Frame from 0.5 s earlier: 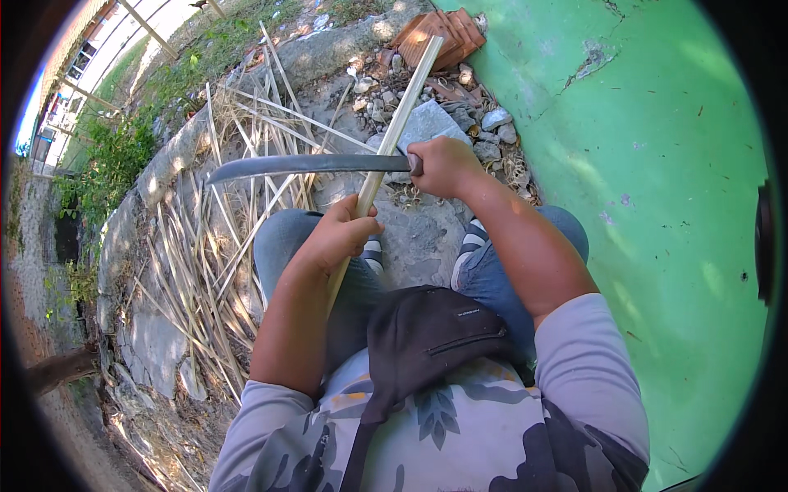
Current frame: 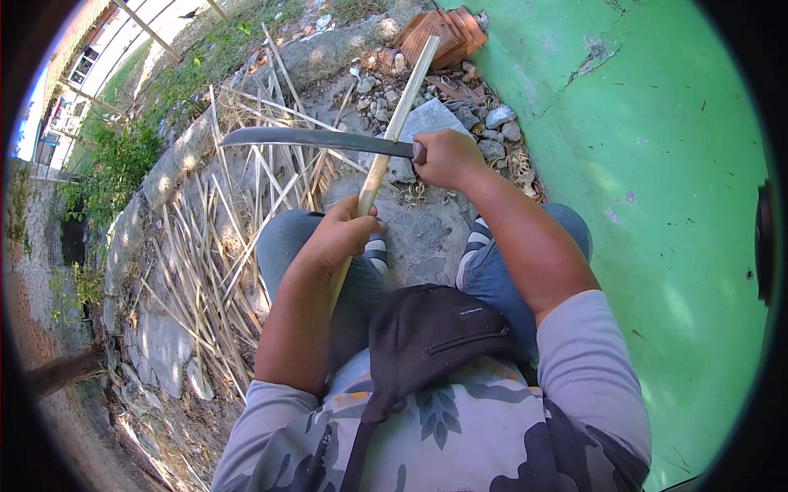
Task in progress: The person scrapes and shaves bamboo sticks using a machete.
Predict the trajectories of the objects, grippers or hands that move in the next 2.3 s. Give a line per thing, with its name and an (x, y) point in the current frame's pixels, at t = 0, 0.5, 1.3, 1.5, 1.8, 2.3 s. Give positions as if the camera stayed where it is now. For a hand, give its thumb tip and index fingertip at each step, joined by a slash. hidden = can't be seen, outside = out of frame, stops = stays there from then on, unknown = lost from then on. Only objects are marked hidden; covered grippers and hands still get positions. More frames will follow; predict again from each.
long steel machete: (330, 139) (331, 126) (386, 77) (348, 106) (403, 60) (353, 131)
pale split bamboo stick: (374, 176) (375, 172) (387, 179) (381, 176) (388, 178) (392, 172)
right hand: (419, 164)/(421, 160) (422, 156)/(423, 152) (446, 139)/(448, 137) (433, 146)/(439, 141) (458, 132)/(462, 129) (459, 140)/(463, 134)

